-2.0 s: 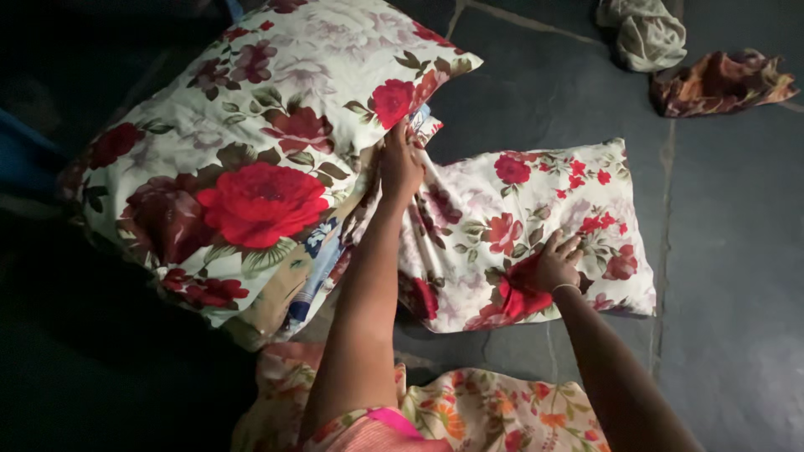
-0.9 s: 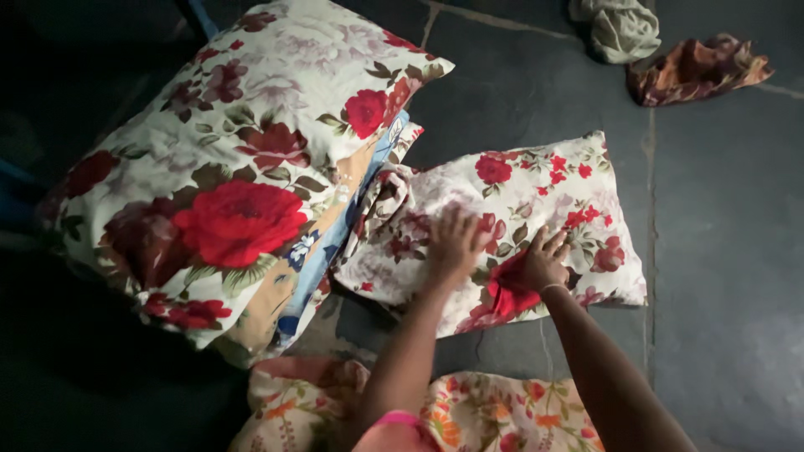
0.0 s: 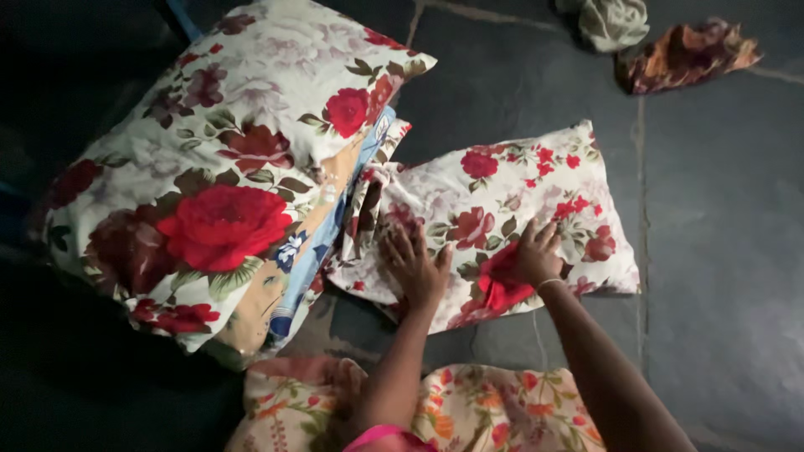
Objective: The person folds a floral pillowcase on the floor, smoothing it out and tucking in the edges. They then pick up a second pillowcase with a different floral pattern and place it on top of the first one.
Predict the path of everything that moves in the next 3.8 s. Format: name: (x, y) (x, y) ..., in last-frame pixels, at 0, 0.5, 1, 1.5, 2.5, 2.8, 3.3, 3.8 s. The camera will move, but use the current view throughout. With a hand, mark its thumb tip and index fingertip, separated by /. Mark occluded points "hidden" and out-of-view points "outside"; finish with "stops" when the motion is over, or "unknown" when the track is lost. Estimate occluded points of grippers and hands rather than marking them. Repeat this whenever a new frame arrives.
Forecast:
small white pillow in a red floral pillowcase: (495, 229) (497, 228) (529, 242) (553, 246) (549, 246) stops
left hand: (450, 249)/(417, 225) (451, 247)/(421, 220) (485, 256)/(462, 221) (412, 240)/(404, 224) (422, 266)/(415, 260) (426, 266)/(427, 264) (421, 280)/(416, 266) (410, 294)/(407, 292)
right hand: (494, 271)/(537, 220) (590, 241)/(624, 247) (625, 266)/(669, 275) (476, 231)/(514, 203) (488, 230)/(509, 209) stops

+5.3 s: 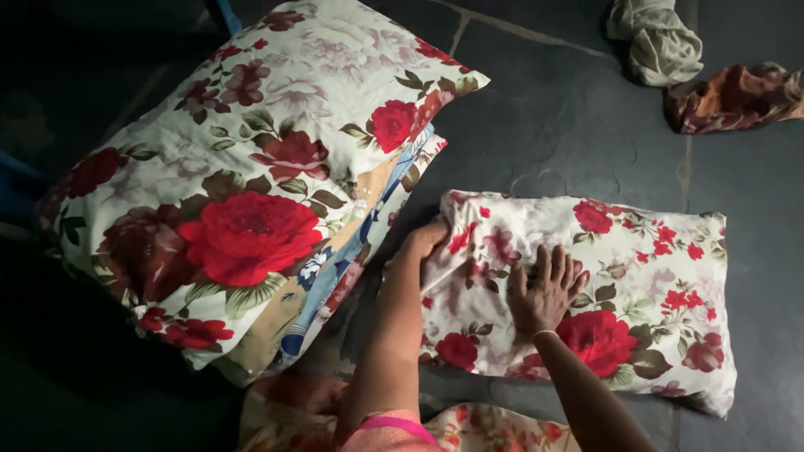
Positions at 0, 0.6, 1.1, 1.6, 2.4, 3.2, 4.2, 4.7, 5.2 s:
small white pillow in a red floral pillowcase: (578, 293) (578, 291) (576, 295) (573, 295) (571, 295) (567, 295) (561, 295) (561, 295) (556, 301)
left hand: (441, 213)/(440, 221) (400, 163)/(404, 162) (439, 275)/(436, 242) (431, 302)/(424, 285) (425, 311)/(412, 315) (400, 292)/(394, 280) (401, 256)/(410, 276) (403, 260)/(400, 281) (393, 261)/(386, 268)
right hand: (517, 267)/(544, 246) (518, 265)/(544, 245) (518, 266)/(543, 246) (515, 264)/(542, 244) (513, 269)/(540, 246) (421, 273)/(423, 267) (431, 257)/(432, 252) (401, 315)/(396, 312) (400, 309)/(406, 287)

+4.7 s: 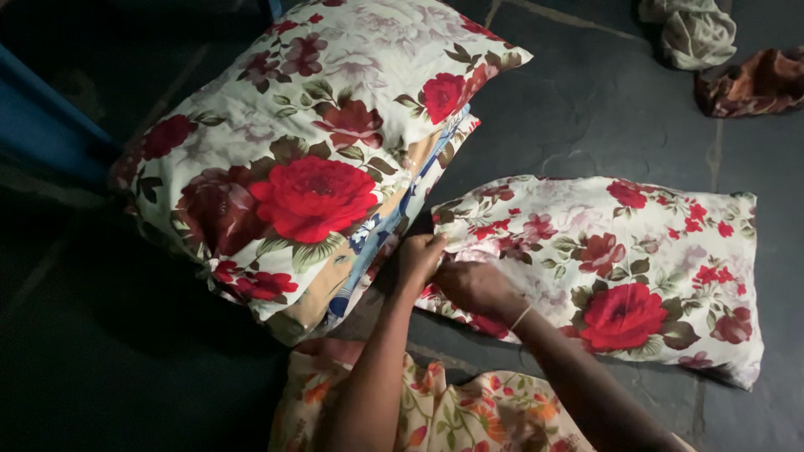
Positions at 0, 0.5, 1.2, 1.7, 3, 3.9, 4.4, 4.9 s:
small white pillow in a red floral pillowcase: (603, 266) (598, 271) (591, 281) stops
left hand: (443, 236)/(439, 256) (437, 234)/(429, 241) (433, 250)/(427, 253) (453, 222)/(461, 227) (465, 264)/(477, 248) (454, 238)/(454, 237) (445, 260)/(441, 233) (461, 247)/(467, 250)
right hand: (444, 286)/(439, 283) (441, 282)/(446, 261) (435, 322)/(435, 311) (462, 283)/(458, 272) (468, 253)/(463, 243) (475, 245)/(477, 237) (480, 251)/(474, 246) (475, 272)/(467, 272)

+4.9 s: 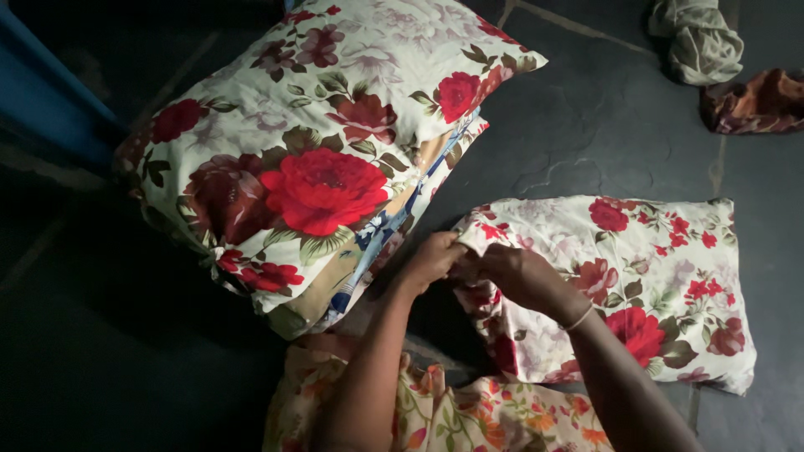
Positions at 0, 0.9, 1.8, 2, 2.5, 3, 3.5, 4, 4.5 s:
left hand: (469, 247)/(474, 250) (471, 264)/(478, 256) (480, 252)/(476, 260) (481, 256)/(484, 261) (469, 252)/(475, 257) (467, 252)/(475, 262) (467, 250)/(473, 262) (472, 255)/(477, 263) (455, 250)/(458, 252)
right hand: (484, 273)/(475, 272) (485, 251)/(483, 252) (501, 269)/(502, 250) (506, 250)/(509, 240) (505, 264)/(505, 255) (489, 269)/(489, 260) (483, 266)/(489, 266) (491, 270)/(491, 272) (501, 310)/(505, 311)

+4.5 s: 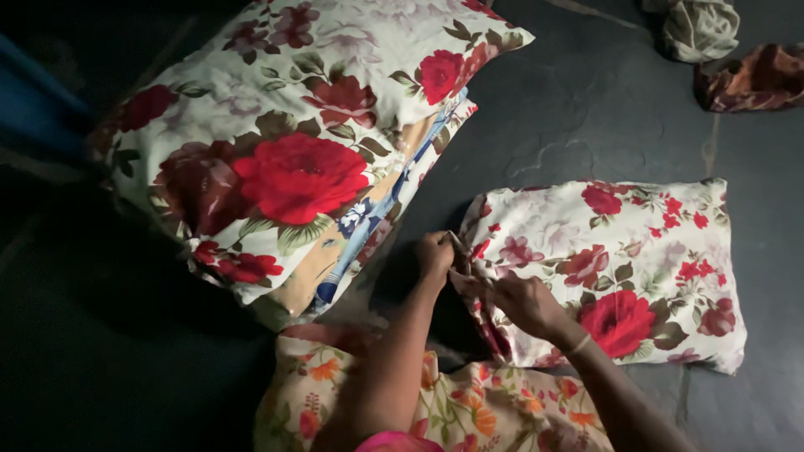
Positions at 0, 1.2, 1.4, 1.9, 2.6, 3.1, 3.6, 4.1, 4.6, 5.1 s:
small white pillow in a red floral pillowcase: (599, 272) (605, 269) (604, 264) (605, 262) (606, 262) (604, 255) (608, 261) (602, 265) (608, 265) (610, 261)
left hand: (448, 238)/(450, 240) (454, 223)/(468, 231) (457, 213)/(463, 218) (466, 195)/(464, 203) (454, 188)/(468, 193) (447, 191)/(453, 186) (472, 215)/(480, 222) (451, 216)/(464, 223) (456, 198)/(475, 200) (452, 199)/(464, 210)
right hand: (492, 297)/(496, 298) (505, 269)/(496, 274) (494, 287)/(491, 284) (502, 307)/(508, 303) (493, 285)/(485, 284) (487, 297)/(486, 294) (503, 261)/(495, 254) (506, 277)/(496, 267) (491, 285)/(498, 293) (495, 312)/(498, 309)

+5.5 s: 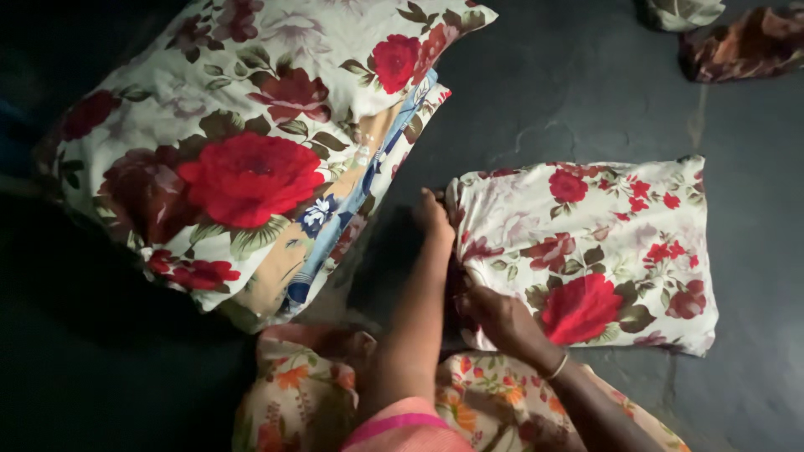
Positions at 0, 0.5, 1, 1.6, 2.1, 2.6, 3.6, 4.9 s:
small white pillow in a red floral pillowcase: (579, 254) (577, 263) (572, 266) stops
left hand: (424, 186)/(441, 194) (447, 250)/(452, 263) (472, 257)/(469, 267) (465, 236)/(456, 236) (447, 244)/(435, 246) (448, 250)/(459, 248) (446, 256)/(459, 242) (448, 250)/(449, 253)
right hand: (473, 308)/(477, 304) (479, 228)/(476, 227) (454, 241)/(455, 232) (454, 280)/(459, 271) (450, 304)/(444, 296) (456, 261)/(438, 251) (464, 241)/(465, 259) (446, 278)/(458, 280)

